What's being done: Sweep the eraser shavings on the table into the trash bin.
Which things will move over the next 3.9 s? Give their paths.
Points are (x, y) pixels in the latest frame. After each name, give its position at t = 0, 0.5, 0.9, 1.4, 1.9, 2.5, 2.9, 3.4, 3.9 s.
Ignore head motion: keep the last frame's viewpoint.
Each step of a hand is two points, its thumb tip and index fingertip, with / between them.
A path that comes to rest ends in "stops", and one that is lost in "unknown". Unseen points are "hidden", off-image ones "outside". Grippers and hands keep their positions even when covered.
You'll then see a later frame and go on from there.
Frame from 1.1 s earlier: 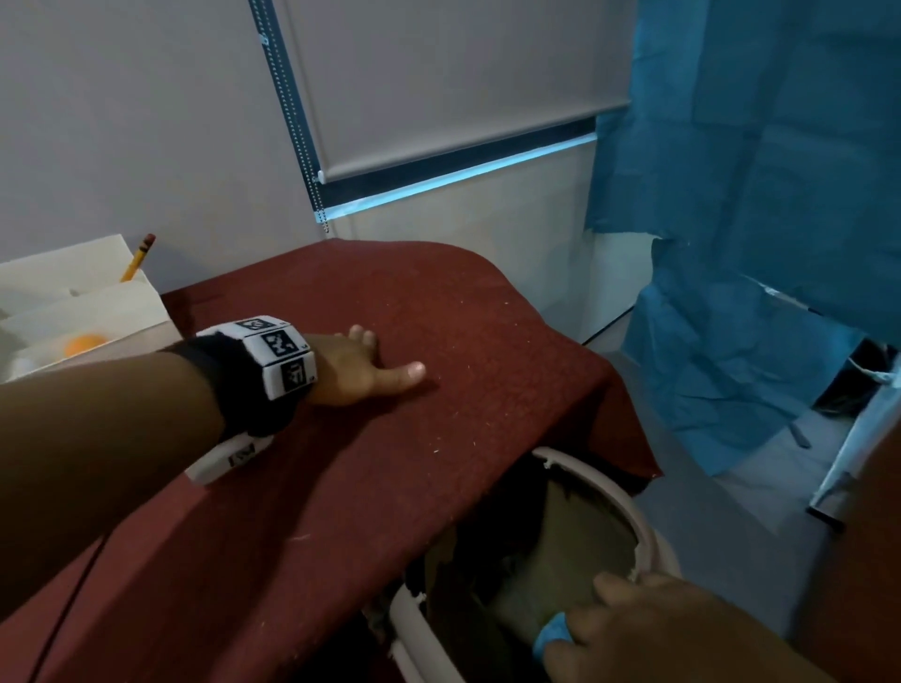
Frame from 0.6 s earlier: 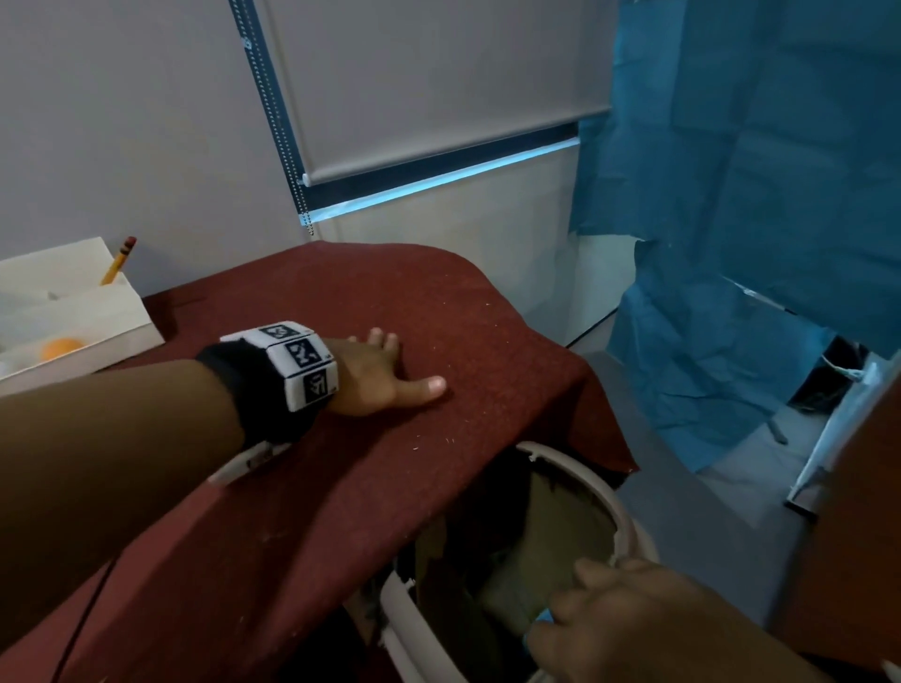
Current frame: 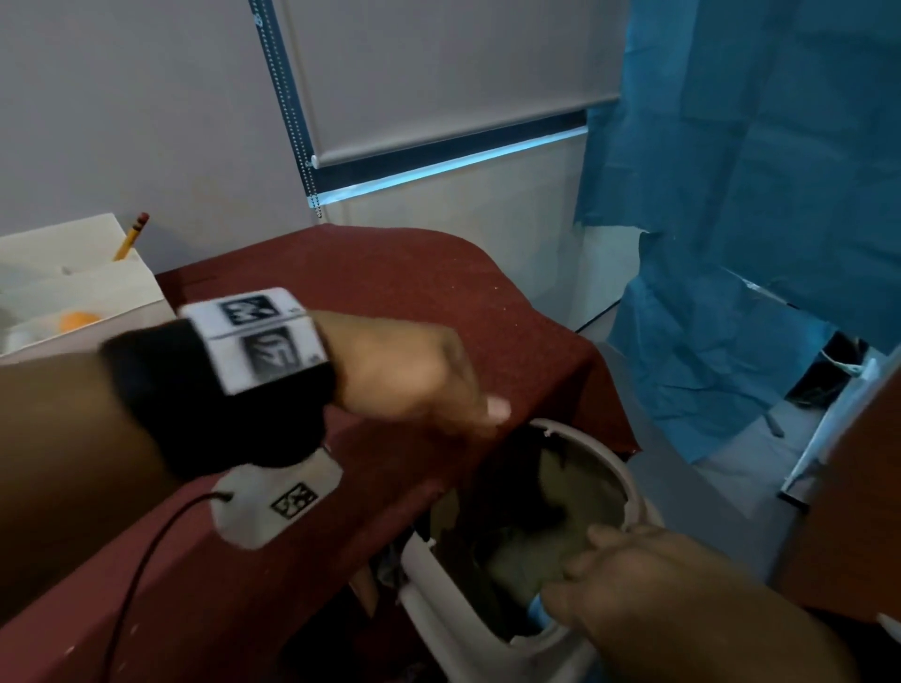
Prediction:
small white-rimmed trash bin: (524, 549) (507, 579) (495, 585) (481, 587) (465, 607) (479, 595) (492, 565) (525, 540) (519, 559)
left hand: (516, 405)/(471, 430) (553, 523)/(513, 441) (527, 485)/(526, 415) (229, 544)/(227, 449) (382, 443)/(368, 385) (436, 415)/(388, 419) (486, 406)/(433, 350) (499, 384)/(459, 352) (526, 500)/(458, 395)
right hand: (574, 595)/(555, 616) (552, 635)/(521, 611) (542, 654)/(501, 621) (547, 674)/(510, 649) outside/(494, 671) (544, 674)/(512, 647) (542, 637)/(551, 640) (589, 611)/(585, 642) (556, 611)/(528, 598)

